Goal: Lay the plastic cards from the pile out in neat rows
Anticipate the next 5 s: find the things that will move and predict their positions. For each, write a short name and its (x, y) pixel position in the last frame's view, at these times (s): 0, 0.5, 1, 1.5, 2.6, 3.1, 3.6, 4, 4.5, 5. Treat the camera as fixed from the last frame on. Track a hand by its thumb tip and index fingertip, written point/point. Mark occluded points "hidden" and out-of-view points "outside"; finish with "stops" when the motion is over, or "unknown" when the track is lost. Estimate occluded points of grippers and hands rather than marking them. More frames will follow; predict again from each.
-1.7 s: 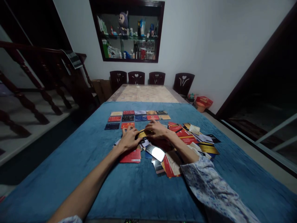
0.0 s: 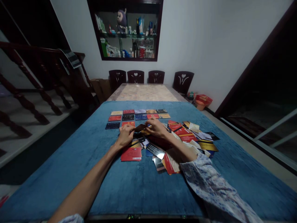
gold card with black stripe: (141, 128) (138, 129) (136, 131) (137, 130) (138, 131) (138, 130) (140, 129) (144, 127) (149, 121) (151, 114)
left hand: (134, 131)/(137, 130) (133, 132)/(137, 129) (134, 133)/(138, 130) (133, 131)/(136, 131) (132, 133)/(136, 128) (132, 134)/(136, 126) (136, 134)/(138, 125) (140, 131)/(141, 124) (144, 125)/(146, 119) (148, 119)/(149, 114)
right hand: (146, 128)/(144, 127) (144, 128)/(142, 128) (140, 129)/(139, 130) (141, 131)/(139, 130) (144, 129)/(141, 126) (146, 132)/(140, 124) (145, 134)/(143, 125) (149, 132)/(147, 122) (153, 125)/(152, 118) (157, 119)/(154, 114)

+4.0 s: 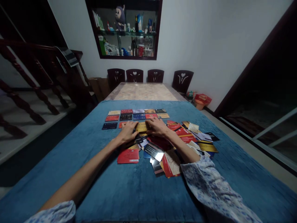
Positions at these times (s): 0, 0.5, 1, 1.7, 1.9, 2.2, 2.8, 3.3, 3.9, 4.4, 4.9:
gold card with black stripe: (142, 127) (147, 120) (150, 113) (150, 109) (150, 109) (150, 110) stops
left hand: (137, 132)/(139, 124) (142, 125)/(144, 119) (146, 119)/(148, 114) (147, 113)/(147, 111) (146, 113)/(147, 112) (145, 113)/(147, 113) (145, 114)/(147, 113) (147, 113)/(148, 111) (144, 111)/(147, 111) (139, 121)/(142, 121) (130, 133)/(133, 132)
right hand: (147, 132)/(145, 122) (152, 126)/(150, 118) (155, 119)/(153, 113) (156, 113)/(154, 111) (156, 113)/(154, 111) (156, 113)/(154, 112) (157, 113)/(153, 112) (156, 113)/(152, 111) (154, 112)/(151, 111) (149, 120)/(146, 121) (140, 134)/(139, 134)

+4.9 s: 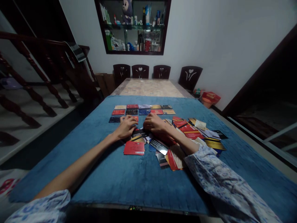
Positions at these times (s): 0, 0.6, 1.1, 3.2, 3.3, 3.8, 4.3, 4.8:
red card with white label: (135, 148) (136, 148) (134, 142) (134, 135) (134, 134) (134, 131) (135, 126) (134, 127)
left hand: (136, 126)/(139, 126) (135, 149)/(137, 137) (133, 139)/(135, 134) (130, 138)/(133, 139) (130, 138)/(134, 138) (129, 133)/(134, 132) (126, 127)/(131, 125) (126, 130)/(132, 125)
right hand: (145, 128)/(144, 128) (141, 139)/(139, 136) (138, 144)/(136, 138) (141, 138)/(139, 136) (141, 137)/(138, 136) (142, 129)/(140, 131) (142, 126)/(139, 124) (142, 128)/(137, 123)

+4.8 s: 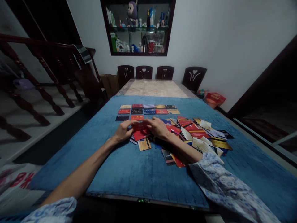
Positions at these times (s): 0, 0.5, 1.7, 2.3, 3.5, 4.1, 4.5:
red card with white label: (140, 125) (140, 126) (149, 121) (157, 115) (162, 109) stops
left hand: (132, 128)/(137, 123) (133, 130)/(139, 122) (144, 127)/(145, 119) (153, 120)/(154, 114) (158, 113)/(158, 112) stops
right hand: (147, 126)/(143, 122) (147, 126)/(142, 122) (152, 127)/(151, 117) (163, 120)/(160, 113) (167, 114)/(164, 110) stops

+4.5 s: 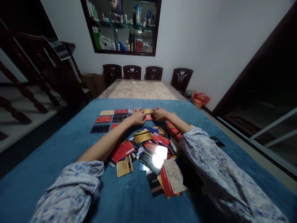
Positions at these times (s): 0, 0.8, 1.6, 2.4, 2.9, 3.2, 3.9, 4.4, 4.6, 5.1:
gold card with black stripe: (142, 136) (142, 136) (142, 135) (143, 134) (144, 133) (144, 130) (144, 127) (142, 126) (143, 126) (143, 130)
left hand: (145, 120)/(145, 119) (140, 124)/(143, 122) (140, 142)/(140, 139) (140, 140)/(138, 142) (137, 134)/(136, 136) (135, 131)/(138, 132) (135, 131)/(138, 131) (134, 130)/(137, 129) (131, 131)/(136, 127) (136, 135)/(141, 127)
right hand: (154, 120)/(152, 117) (154, 124)/(150, 120) (149, 140)/(144, 133) (148, 138)/(145, 137) (147, 133)/(145, 133) (148, 132)/(147, 133) (149, 132)/(144, 130) (148, 128)/(144, 127) (150, 129)/(144, 125) (148, 129)/(144, 128)

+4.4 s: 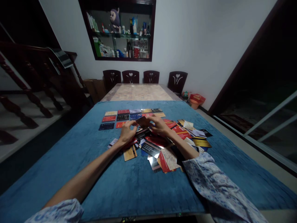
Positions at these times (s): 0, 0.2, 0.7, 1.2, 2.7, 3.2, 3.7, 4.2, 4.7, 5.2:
gold card with black stripe: (143, 123) (144, 123) (144, 126) (145, 127) (146, 123) (148, 116) (147, 111) stops
left hand: (136, 126)/(138, 125) (133, 127)/(138, 123) (138, 130)/(142, 123) (138, 132)/(141, 125) (142, 128)/(143, 121) (144, 119)/(144, 115) (144, 112)/(144, 111) (144, 113)/(143, 112) stops
right hand: (148, 124)/(144, 123) (149, 124)/(144, 122) (148, 125)/(144, 125) (148, 127)/(145, 123) (151, 127)/(148, 119) (153, 118)/(151, 114) (153, 113)/(151, 111) stops

